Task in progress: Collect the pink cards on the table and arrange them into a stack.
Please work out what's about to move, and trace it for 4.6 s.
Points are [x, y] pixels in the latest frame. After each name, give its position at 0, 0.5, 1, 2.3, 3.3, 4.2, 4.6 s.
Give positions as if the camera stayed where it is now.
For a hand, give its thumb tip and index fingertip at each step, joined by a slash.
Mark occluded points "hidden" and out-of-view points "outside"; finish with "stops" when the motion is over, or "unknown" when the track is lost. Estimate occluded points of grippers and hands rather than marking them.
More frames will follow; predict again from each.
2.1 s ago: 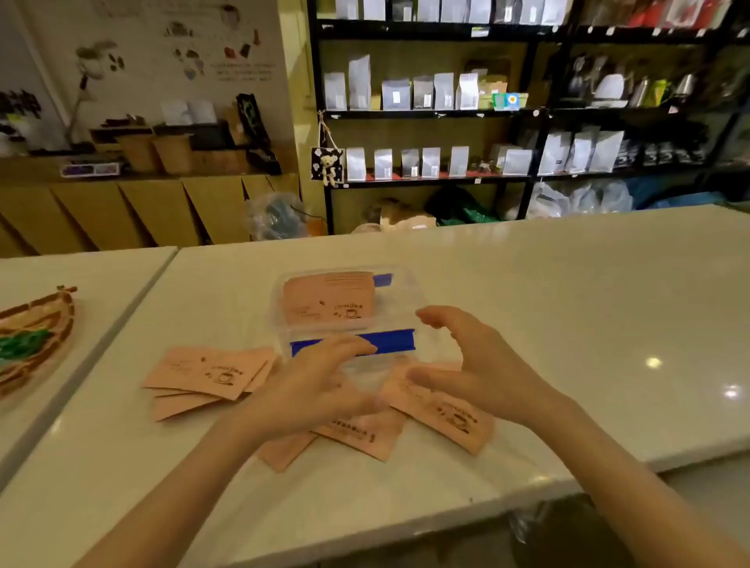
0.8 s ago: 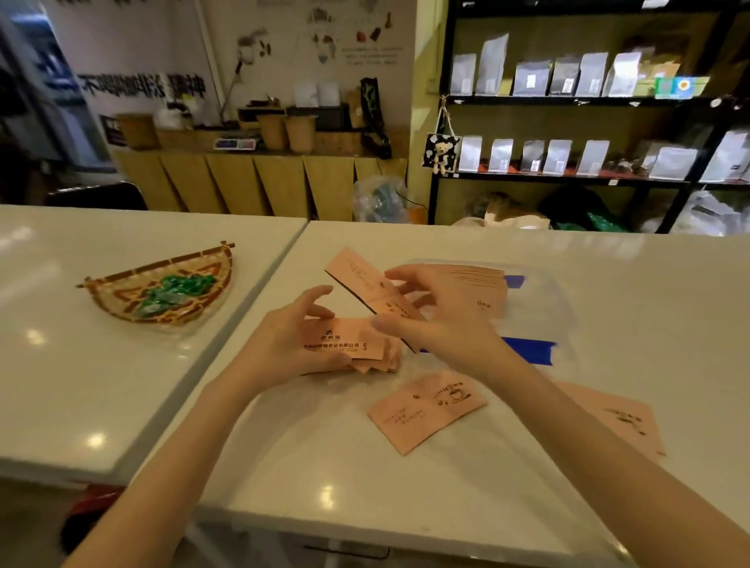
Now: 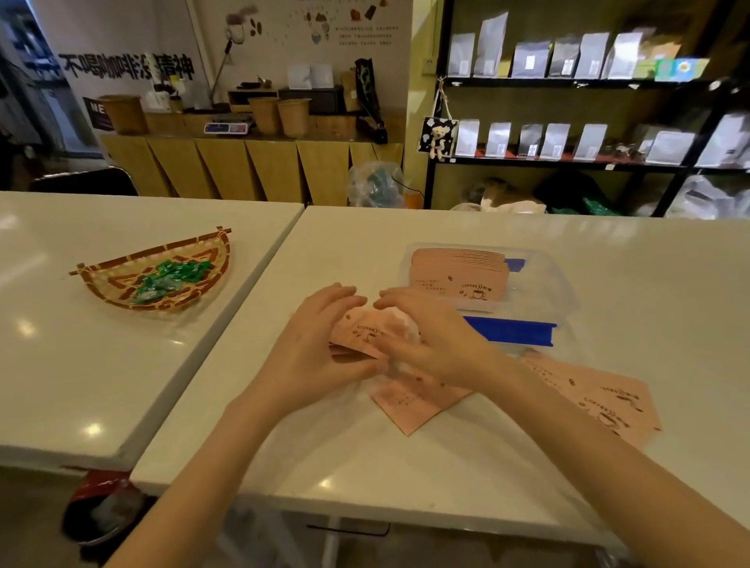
pink printed card: [375, 333] [354, 330] [354, 330] hidden hidden hidden hidden
pink printed card: [420, 396] [420, 396] [462, 385] [322, 319] hidden hidden hidden
pink printed card: [582, 398] [582, 398] [598, 409] [348, 294] [354, 323] stops
pink printed card: [615, 392] [615, 392] [615, 392] [615, 392] [615, 392] [612, 398] [540, 331]
left hand: [393, 366]/[373, 296] [511, 406]/[486, 339] [465, 389]/[456, 360] [354, 336]/[347, 283] [564, 351]/[559, 296] [571, 406]/[568, 370] [499, 353]/[504, 310]
right hand: [368, 334]/[365, 297] [535, 386]/[536, 349] [566, 410]/[565, 376] [341, 311]/[356, 272] [545, 333]/[558, 285] [618, 415]/[607, 386] [549, 346]/[542, 321]

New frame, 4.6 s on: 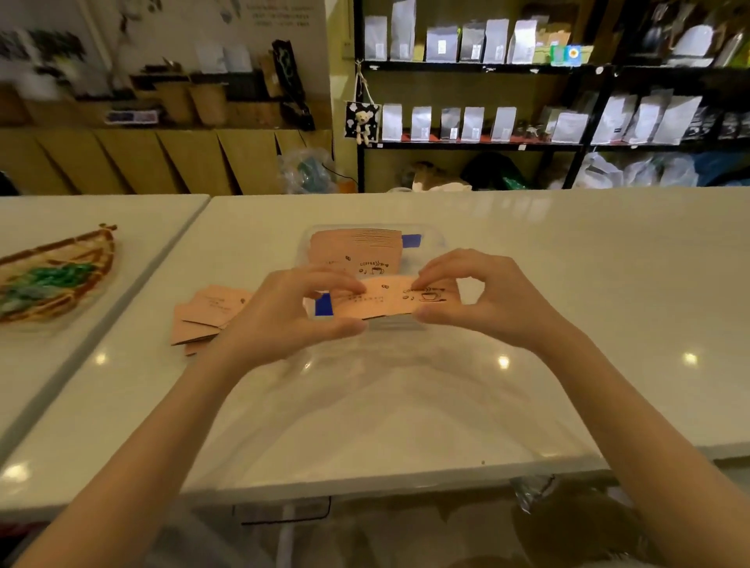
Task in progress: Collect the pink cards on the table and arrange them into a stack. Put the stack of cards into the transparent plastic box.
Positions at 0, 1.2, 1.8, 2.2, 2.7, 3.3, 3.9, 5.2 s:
stack of pink cards: [211, 322] [211, 322] [237, 325] [228, 326] [265, 312] [351, 344] [354, 343] [358, 336]
pink printed card: [395, 296] [232, 311] [239, 324] hidden hidden hidden hidden hidden
left hand: [369, 322]/[375, 281] [215, 302]/[227, 269] [213, 332]/[231, 299] [208, 345]/[218, 296] [255, 342]/[259, 277] [337, 363]/[340, 294] [331, 380]/[325, 301] [343, 371]/[332, 295]
right hand: [410, 310]/[407, 287] [236, 294]/[235, 276] [245, 334]/[253, 313] [240, 344]/[246, 303] [283, 338]/[283, 288] [367, 363]/[365, 313] [383, 369]/[388, 302] [378, 357]/[393, 286]

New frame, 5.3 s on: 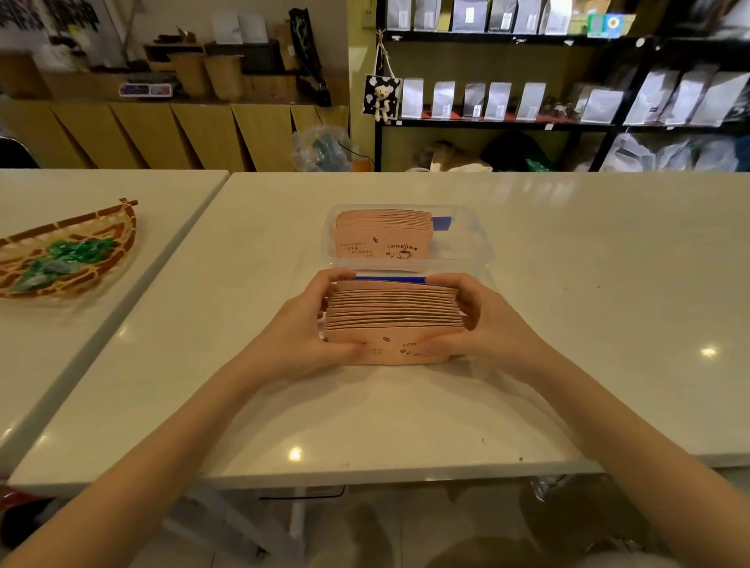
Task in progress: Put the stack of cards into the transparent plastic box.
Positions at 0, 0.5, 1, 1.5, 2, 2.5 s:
stack of pink cards: [393, 322] [393, 325] [392, 226] [381, 232] [384, 249] [384, 251]
left hand: [376, 353]/[369, 273] [358, 341]/[370, 292] [352, 238]/[362, 200] [351, 244]/[356, 211] [355, 259]/[360, 229] [353, 254]/[358, 225]
right hand: [416, 348]/[420, 280] [418, 337]/[409, 294] [423, 235]/[413, 199] [400, 235]/[396, 209] [401, 251]/[395, 224] [404, 252]/[392, 221]

